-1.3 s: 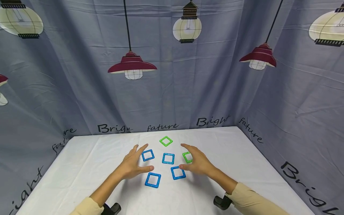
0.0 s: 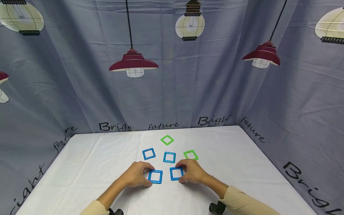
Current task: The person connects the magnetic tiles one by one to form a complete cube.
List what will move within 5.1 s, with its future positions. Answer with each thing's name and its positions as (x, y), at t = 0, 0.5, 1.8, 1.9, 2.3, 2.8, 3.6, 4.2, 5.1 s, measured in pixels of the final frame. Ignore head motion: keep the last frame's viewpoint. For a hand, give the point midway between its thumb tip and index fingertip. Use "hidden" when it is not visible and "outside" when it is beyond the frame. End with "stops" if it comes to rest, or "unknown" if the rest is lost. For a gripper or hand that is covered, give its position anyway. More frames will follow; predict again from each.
blue square magnetic tile: (155, 177) (156, 176) (156, 172) (156, 171) (153, 169) stops
blue square magnetic tile: (177, 173) (169, 176) (167, 174) (166, 174) (161, 173) stops
left hand: (157, 179) (158, 178) (159, 165) (159, 164) (157, 161) stops
right hand: (181, 176) (173, 178) (170, 176) (170, 176) (165, 174) (164, 175) (164, 175) (163, 157) (158, 152)

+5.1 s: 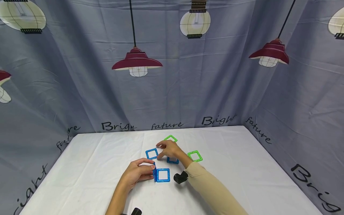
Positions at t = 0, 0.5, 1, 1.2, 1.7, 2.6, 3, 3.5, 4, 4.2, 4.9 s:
blue square magnetic tile: (152, 154) (153, 154) (158, 153) (159, 152) (160, 155) (162, 161) (163, 162) (164, 162) stops
right hand: (161, 152) (159, 153) (165, 153) (166, 152) (167, 153) (170, 158) (171, 159) (171, 159) (171, 159) (172, 159) (173, 162)

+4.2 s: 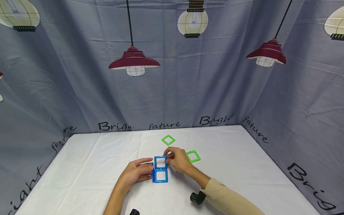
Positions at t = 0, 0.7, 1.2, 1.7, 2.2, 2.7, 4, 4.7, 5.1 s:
light blue square magnetic tile: (170, 159) (170, 159) (170, 159) (170, 159) (172, 159) (175, 164) (174, 175) stops
right hand: (170, 159) (170, 162) (171, 163) (176, 156) (178, 160) (180, 166) (180, 177) stops

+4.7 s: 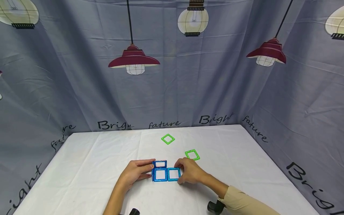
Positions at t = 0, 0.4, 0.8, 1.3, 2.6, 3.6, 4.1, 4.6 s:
blue square magnetic tile: (153, 171) (153, 172) (153, 172) (153, 172) (154, 172) (162, 172) stops
light blue square magnetic tile: (174, 174) (174, 173) (173, 172) (170, 171) (168, 169) (162, 158) stops
right hand: (180, 176) (179, 174) (178, 172) (175, 169) (173, 172) (173, 159) (174, 158) (197, 150)

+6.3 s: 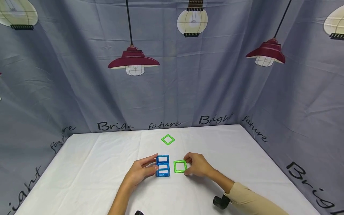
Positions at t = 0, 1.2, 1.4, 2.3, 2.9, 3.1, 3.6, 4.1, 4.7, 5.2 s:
green square magnetic tile: (180, 167) (175, 166) (174, 166) (171, 165) stops
right hand: (189, 168) (182, 165) (181, 164) (174, 163) (179, 153) (183, 144) (179, 136) (175, 137) (173, 141) (177, 146)

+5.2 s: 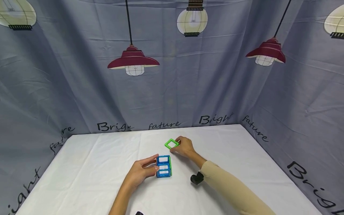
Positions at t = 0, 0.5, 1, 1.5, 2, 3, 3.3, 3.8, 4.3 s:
green square magnetic tile: (172, 144) (175, 142) (167, 153) (163, 159) stops
right hand: (177, 146) (181, 144) (174, 155) (169, 160) (169, 162) stops

